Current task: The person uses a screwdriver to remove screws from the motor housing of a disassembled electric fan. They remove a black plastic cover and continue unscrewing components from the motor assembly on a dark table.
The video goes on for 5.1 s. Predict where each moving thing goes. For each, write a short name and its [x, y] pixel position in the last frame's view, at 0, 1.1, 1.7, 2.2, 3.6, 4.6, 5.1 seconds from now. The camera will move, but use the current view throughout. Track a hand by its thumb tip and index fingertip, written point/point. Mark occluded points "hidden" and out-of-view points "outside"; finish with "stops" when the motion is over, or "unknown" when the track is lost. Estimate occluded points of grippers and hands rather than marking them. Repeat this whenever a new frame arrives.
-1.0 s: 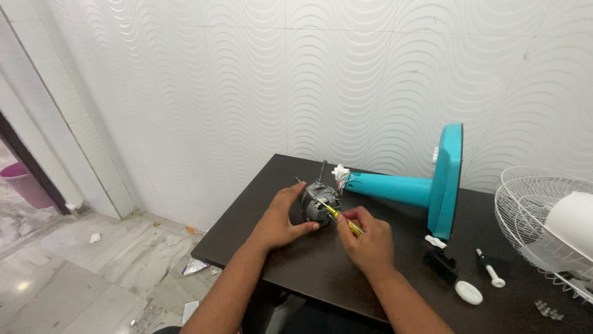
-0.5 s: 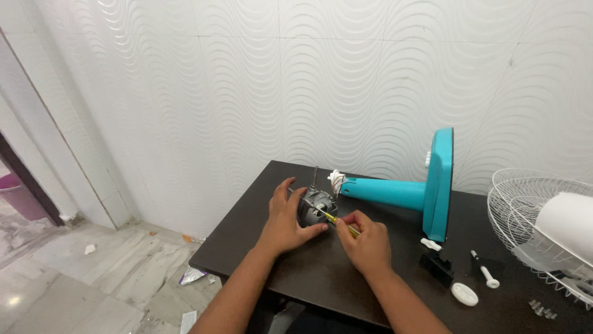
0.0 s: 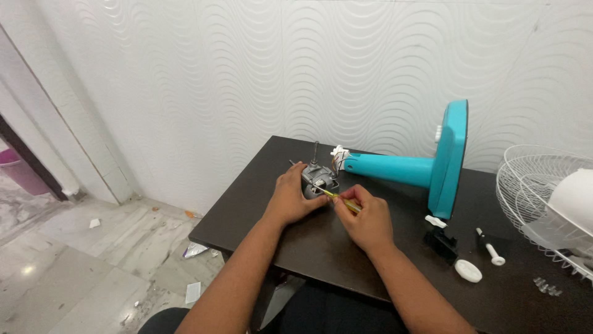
right hand: [336, 199]/[345, 198] [344, 191]/[336, 200] [344, 192]/[336, 200] [345, 192]/[337, 202] [345, 193]/[337, 203] [338, 196]/[328, 204] [334, 207]/[330, 194]

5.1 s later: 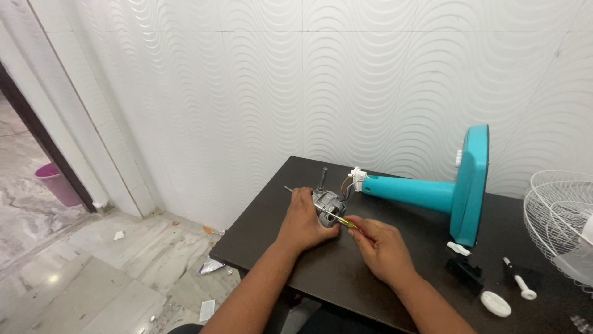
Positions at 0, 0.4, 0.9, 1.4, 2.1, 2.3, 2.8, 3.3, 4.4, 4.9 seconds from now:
left hand: [337, 227]/[312, 191] [337, 226]/[314, 191] [334, 230]/[312, 195] [341, 231]/[309, 191] [327, 228]/[321, 189] [323, 217]/[319, 191] [320, 219]/[320, 195] [318, 215]/[321, 196] [341, 234]/[306, 191] [340, 234]/[315, 195]
right hand: [352, 233]/[348, 219] [355, 224]/[345, 242] [350, 235]/[348, 239] [344, 233]/[345, 226] [354, 227]/[358, 223] [354, 228]/[359, 221] [353, 229]/[355, 216] [353, 230]/[354, 217] [350, 228]/[348, 220] [353, 227]/[351, 222]

